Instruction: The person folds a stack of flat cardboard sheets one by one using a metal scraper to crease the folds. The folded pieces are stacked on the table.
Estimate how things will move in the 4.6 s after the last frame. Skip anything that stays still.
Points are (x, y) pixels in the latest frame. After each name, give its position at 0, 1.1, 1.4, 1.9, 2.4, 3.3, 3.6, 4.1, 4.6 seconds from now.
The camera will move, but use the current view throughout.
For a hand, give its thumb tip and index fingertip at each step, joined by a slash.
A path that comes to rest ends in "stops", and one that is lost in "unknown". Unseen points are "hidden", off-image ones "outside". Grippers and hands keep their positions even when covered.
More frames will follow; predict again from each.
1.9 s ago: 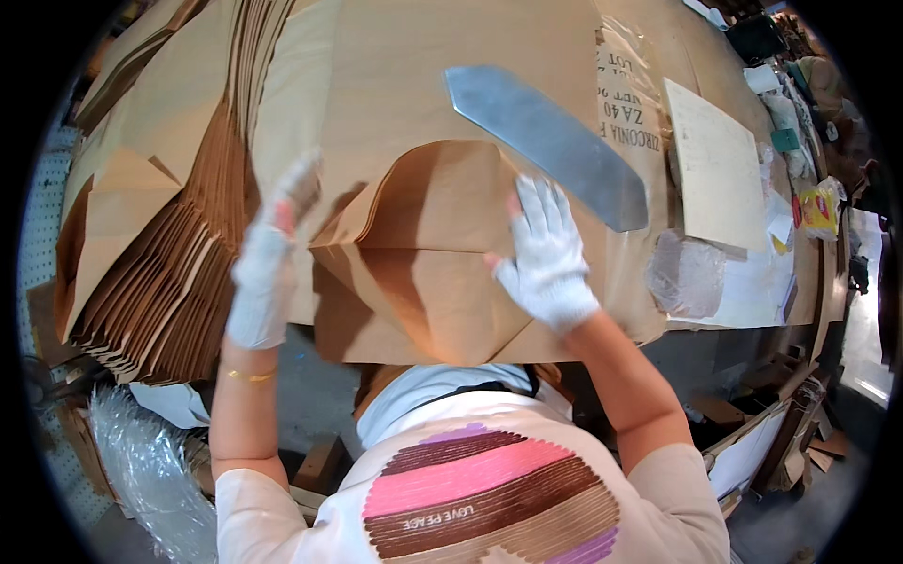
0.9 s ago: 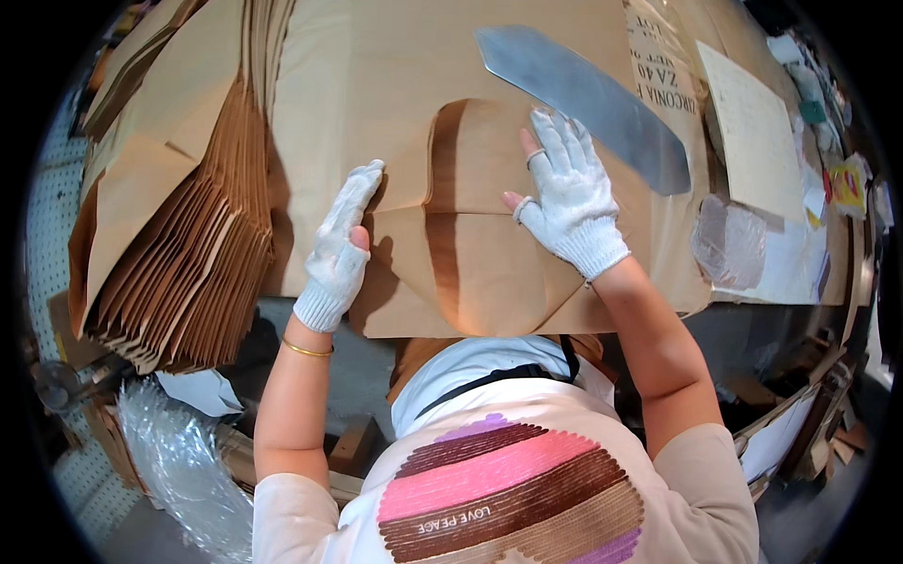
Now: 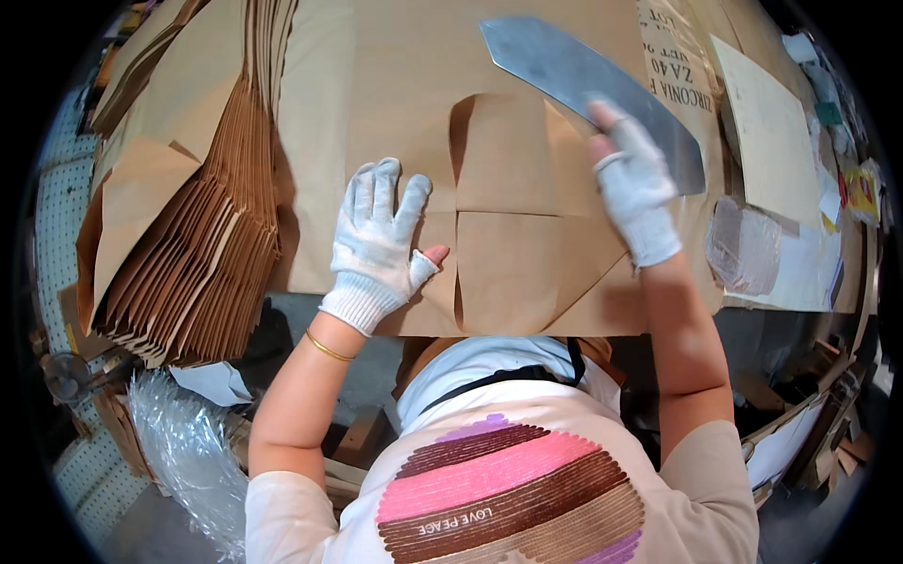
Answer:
metal scraper plate: (593, 93) (483, 216) (476, 211) (486, 211) (489, 211) (495, 214) (497, 215) (486, 205) (595, 93)
brown paper bag sheet: (487, 155) (491, 98) (497, 102) (509, 103) (503, 86) (502, 58) (499, 78) (487, 49) (473, 52)
left hand: (437, 250)/(423, 177) (420, 278)/(414, 228) (408, 279)/(405, 225) (402, 281)/(411, 228) (419, 287)/(429, 229) (436, 187)/(443, 151) (495, 263)/(501, 188) (381, 222)/(362, 205) (382, 219)/(372, 201)
right hand: (579, 147)/(595, 109) (566, 179)/(577, 170) (546, 195)/(546, 161) (502, 250)/(510, 181) (578, 241)/(565, 221) (554, 206)/(579, 171) (534, 253)/(525, 193) (573, 203)/(606, 173) (414, 176)/(409, 167)

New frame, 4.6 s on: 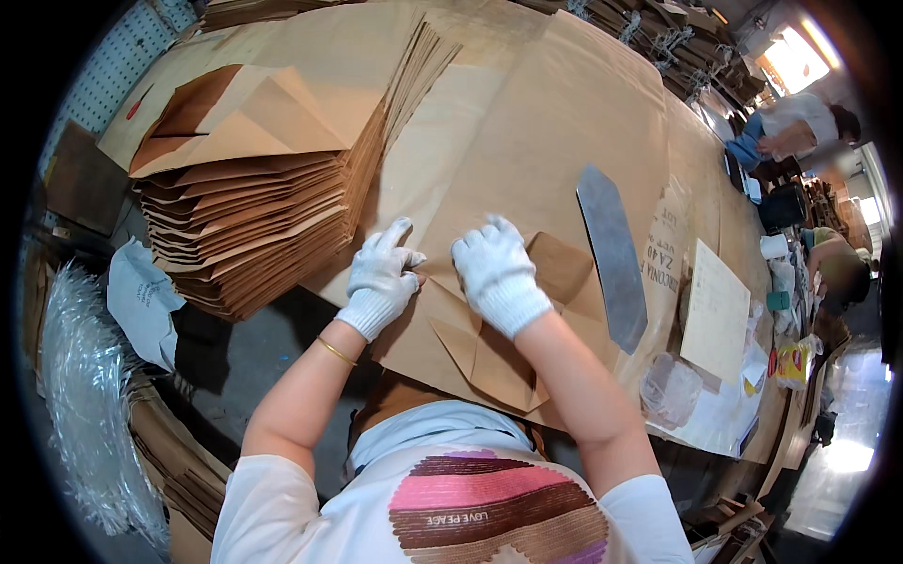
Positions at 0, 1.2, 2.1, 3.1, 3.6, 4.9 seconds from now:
brown paper bag sheet: (543, 197) (289, 46) (318, 86) stops
brown paper bag sheet: hidden (543, 144) (540, 251) (533, 246) (530, 220) (541, 242)
left hand: (417, 281)/(417, 263) (152, 93)/(152, 99) (419, 281)/(436, 249) (402, 284)/(417, 275) (426, 255)/(410, 265) (463, 287)/(477, 226)
right hand: (468, 263)/(466, 254) (340, 127)/(338, 119) (589, 359)/(614, 349) (596, 366)/(599, 358) (605, 353)/(615, 347) (577, 339)/(607, 300)

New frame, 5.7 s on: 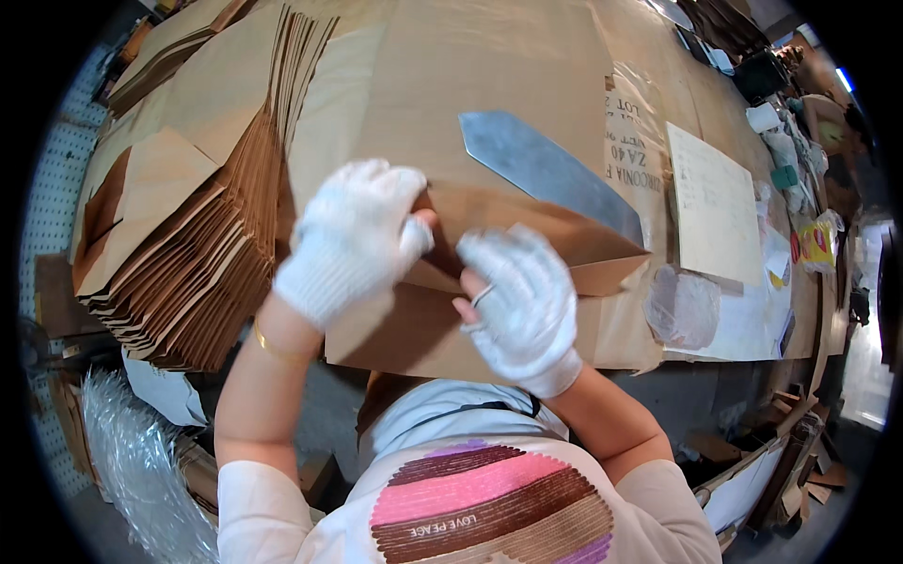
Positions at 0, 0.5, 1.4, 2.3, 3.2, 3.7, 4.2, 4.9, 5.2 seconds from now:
metal scraper plate: (556, 172) (556, 172) (556, 172) (556, 172) (556, 172) (547, 170) (476, 281) (452, 280) (475, 283)
brown paper bag sheet: (480, 162) (479, 206) (479, 206) (463, 209) (463, 226) (472, 211) (466, 190) (474, 188) (494, 179)
left hand: (416, 235)/(409, 186) (449, 364)/(448, 337) (492, 232)/(494, 187) (412, 295)/(392, 230) (432, 304)/(421, 235) (465, 285)/(455, 210) (434, 373)/(408, 313) (410, 336)/(416, 288) (398, 344)/(415, 296)
right hand: (467, 307)/(466, 264) (637, 307)/(589, 271) (528, 303)/(545, 247) (498, 268)/(514, 211) (432, 205)/(451, 197) (587, 212)/(617, 191) (545, 261)/(560, 258) (525, 265)/(533, 247) (482, 314)/(490, 257)

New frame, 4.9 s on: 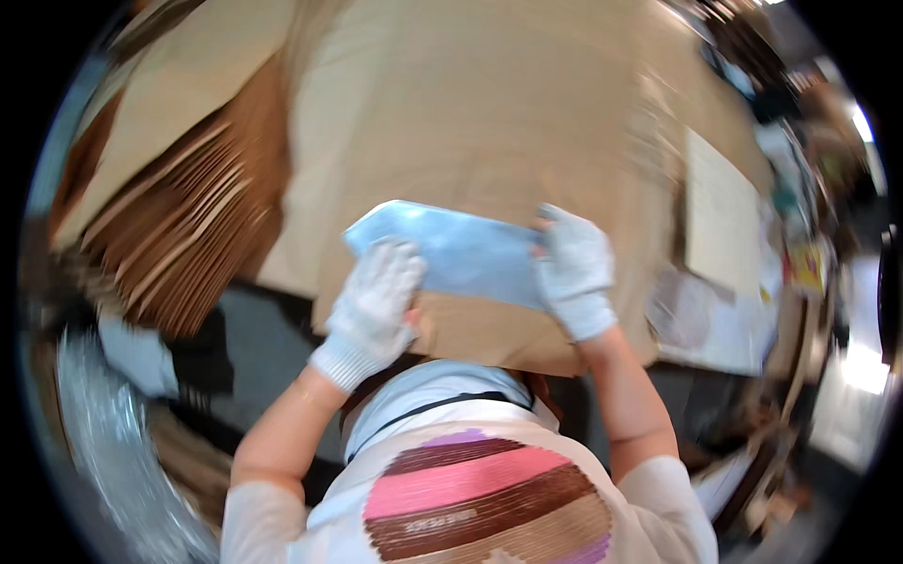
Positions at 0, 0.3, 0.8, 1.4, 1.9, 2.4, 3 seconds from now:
metal scraper plate: (454, 255) (482, 261) (470, 259) (487, 232) (482, 253) (471, 248) (586, 168)
brown paper bag sheet: (487, 162) (507, 155) (500, 150) (506, 136) (497, 145) (498, 119) (317, 62)
left hand: (405, 311)/(416, 261) (391, 319)/(414, 270) (398, 314)/(421, 277) (426, 242)/(407, 174) (435, 288)/(461, 232) (364, 256)/(349, 228) (155, 70)/(171, 53)
right hand: (530, 247)/(540, 229) (482, 294)/(497, 235) (528, 277)/(528, 263) (539, 274)/(574, 241) (510, 289)/(515, 245) (539, 250)/(573, 219) (471, 188)/(480, 182)

